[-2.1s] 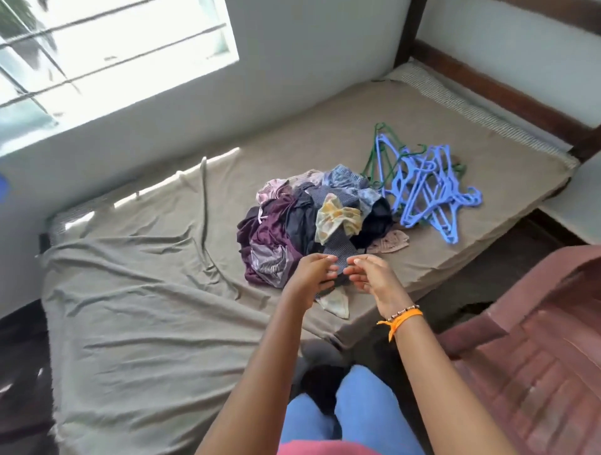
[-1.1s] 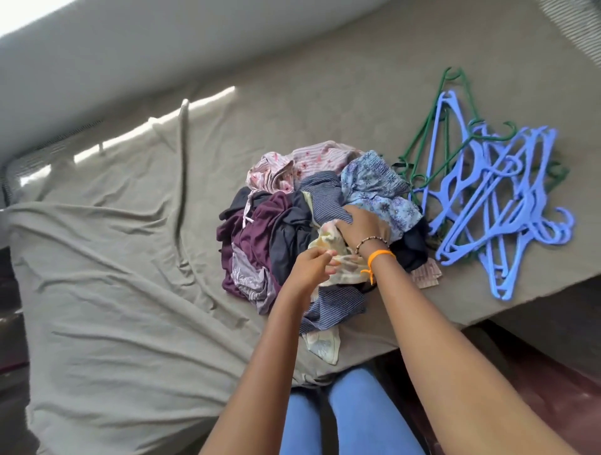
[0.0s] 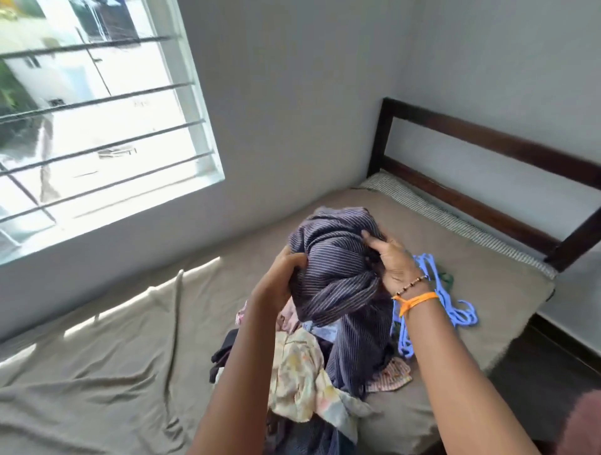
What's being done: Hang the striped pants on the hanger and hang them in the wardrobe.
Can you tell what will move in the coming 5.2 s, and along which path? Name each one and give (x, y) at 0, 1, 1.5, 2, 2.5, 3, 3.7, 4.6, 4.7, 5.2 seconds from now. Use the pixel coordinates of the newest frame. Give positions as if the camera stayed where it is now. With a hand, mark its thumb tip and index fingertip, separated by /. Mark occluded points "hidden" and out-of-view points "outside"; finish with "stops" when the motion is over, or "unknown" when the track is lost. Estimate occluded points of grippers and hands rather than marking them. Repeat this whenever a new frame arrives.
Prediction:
navy striped pants: (340, 281) (345, 231) (411, 180) (422, 216) (437, 208) (403, 219) (434, 205) (425, 185) (426, 183) (389, 8)
left hand: (311, 269)/(318, 253) (369, 137)/(373, 131) (369, 194)/(360, 189) (396, 158)/(411, 133) (472, 180)/(469, 143) (436, 129)/(439, 133) (369, 140)/(354, 148) (471, 54)/(461, 31) (464, 94)/(437, 14) outside
right hand: (359, 234)/(356, 228) (357, 180)/(362, 148) outside outside/(485, 32) outside/(481, 16) (460, 130)/(448, 87) (504, 116)/(500, 76) (472, 40)/(472, 40) (478, 10)/(478, 14) outside

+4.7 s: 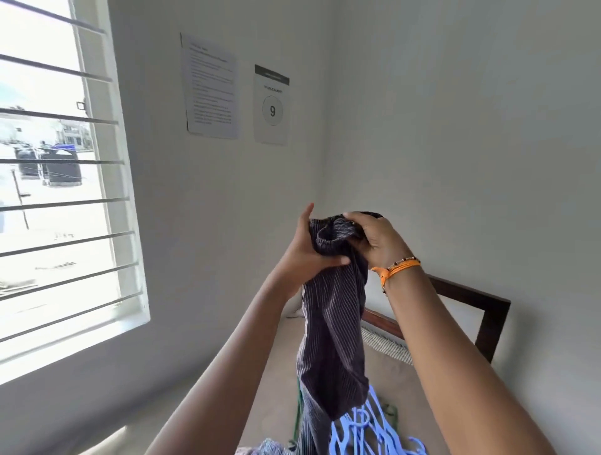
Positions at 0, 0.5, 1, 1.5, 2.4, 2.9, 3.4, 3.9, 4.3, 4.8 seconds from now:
navy striped pants: (333, 324) (286, 215) (279, 170) (275, 242) outside (304, 389) (309, 325) (300, 392) (293, 329) outside
left hand: (343, 261)/(317, 212) (270, 107)/(275, 95) (184, 33)/(194, 36) (200, 156)/(210, 154) (263, 438)/outside (242, 334)/(252, 365) (255, 245)/(265, 255) (249, 297)/(242, 284) (239, 272)/(241, 258) outside
right hand: (340, 213)/(342, 213) (342, 155)/(340, 153) (330, 49)/(324, 50) (319, 165)/(326, 174) (320, 396)/(321, 401) (317, 291)/(316, 290) (360, 249)/(360, 247) (344, 304)/(342, 305) (341, 262)/(335, 264) outside

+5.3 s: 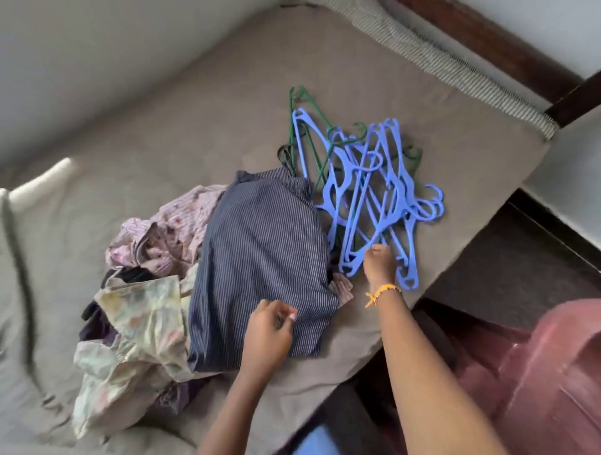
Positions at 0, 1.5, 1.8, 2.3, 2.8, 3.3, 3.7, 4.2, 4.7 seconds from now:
navy striped pants: (263, 267) (263, 267) (263, 267) (263, 269) (250, 286) (251, 279) (237, 287) (261, 284) (278, 225)
blue plastic hanger: (380, 202) (243, 371) (251, 348) (264, 367) (267, 346) (267, 345) (221, 331) (248, 348) (261, 272)
left hand: (290, 316)/(296, 318) (228, 389)/(230, 390) (228, 373)/(225, 380) (212, 354)/(215, 349) (217, 370)/(228, 345) (210, 358)/(213, 348) (180, 359)/(202, 339) (197, 289)/(199, 286) (240, 296)/(254, 282)
right hand: (366, 253)/(367, 258) (283, 368)/(278, 352) (287, 350)/(286, 328) (305, 349)/(305, 329) (312, 350)/(313, 366) (288, 361)/(293, 333) (300, 337)/(292, 311) (317, 307)/(306, 301) (305, 306)/(292, 282)

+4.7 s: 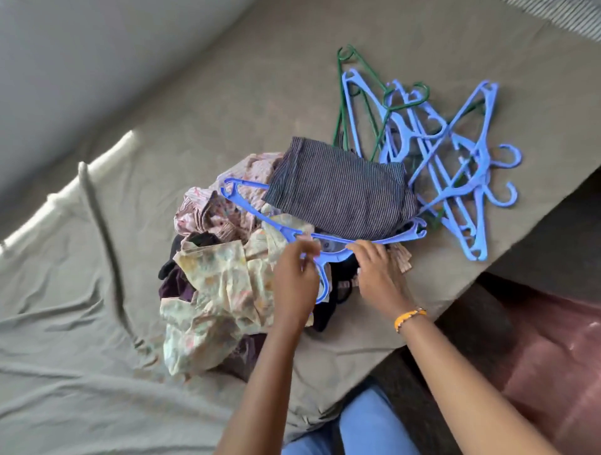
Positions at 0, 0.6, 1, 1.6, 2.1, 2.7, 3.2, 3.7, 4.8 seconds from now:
navy striped pants: (343, 190) (342, 189) (376, 160) (385, 290) hidden hidden hidden hidden hidden
blue plastic hanger: (321, 239) (325, 219) (433, 70) hidden hidden hidden hidden hidden hidden
left hand: (305, 262)/(319, 249) (256, 288)/(252, 286) (378, 297)/(336, 218) unknown
right hand: (365, 274)/(350, 250) (362, 243)/(370, 248) (493, 152)/(452, 182) unknown

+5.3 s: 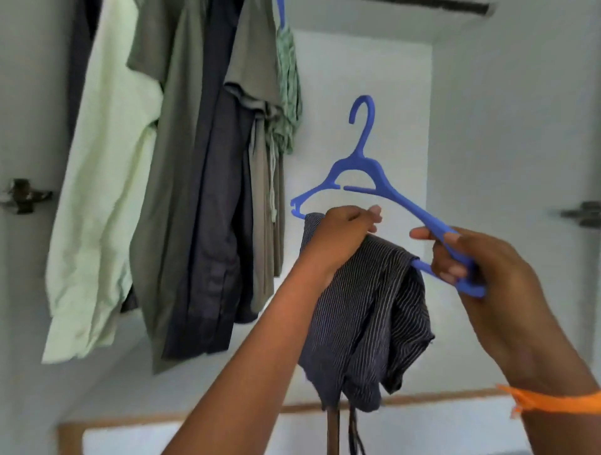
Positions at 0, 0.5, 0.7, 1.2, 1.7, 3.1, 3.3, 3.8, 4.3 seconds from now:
navy striped pants: (364, 310) (358, 158) (350, 129) (327, 106) (301, 103) hidden hidden hidden hidden
blue plastic hanger: (366, 197) (355, 82) (350, 54) (329, 39) (303, 25) hidden hidden hidden hidden
left hand: (373, 204)/(383, 220) (310, 150)/(319, 159) (313, 124)/(319, 134) (314, 109)/(316, 119) (297, 109)/(305, 111) unknown
right hand: (442, 238)/(417, 258) (381, 75)/(369, 84) (367, 49)/(356, 59) (343, 20)/(341, 26) (298, 56)/(294, 57) unknown

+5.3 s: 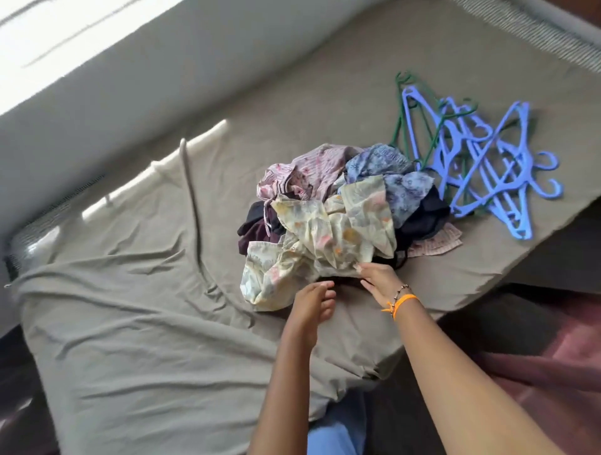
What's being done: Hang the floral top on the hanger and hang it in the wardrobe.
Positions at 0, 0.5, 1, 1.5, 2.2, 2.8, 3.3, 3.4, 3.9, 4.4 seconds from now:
cream floral top: (319, 239) (356, 242) (509, 165) (506, 145) (541, 143) (587, 63) (545, 159) (560, 151) (559, 150) (489, 128)
left hand: (327, 289)/(334, 287) (381, 223)/(392, 227) (493, 206)/(495, 182) outside outside outside (595, 50)/(547, 13) outside/(523, 65) outside (378, 11)/(395, 15)
right hand: (357, 272)/(353, 266) (412, 284)/(414, 284) (530, 142)/(523, 123) (570, 80)/(540, 98) outside (567, 41)/outside outside outside outside outside

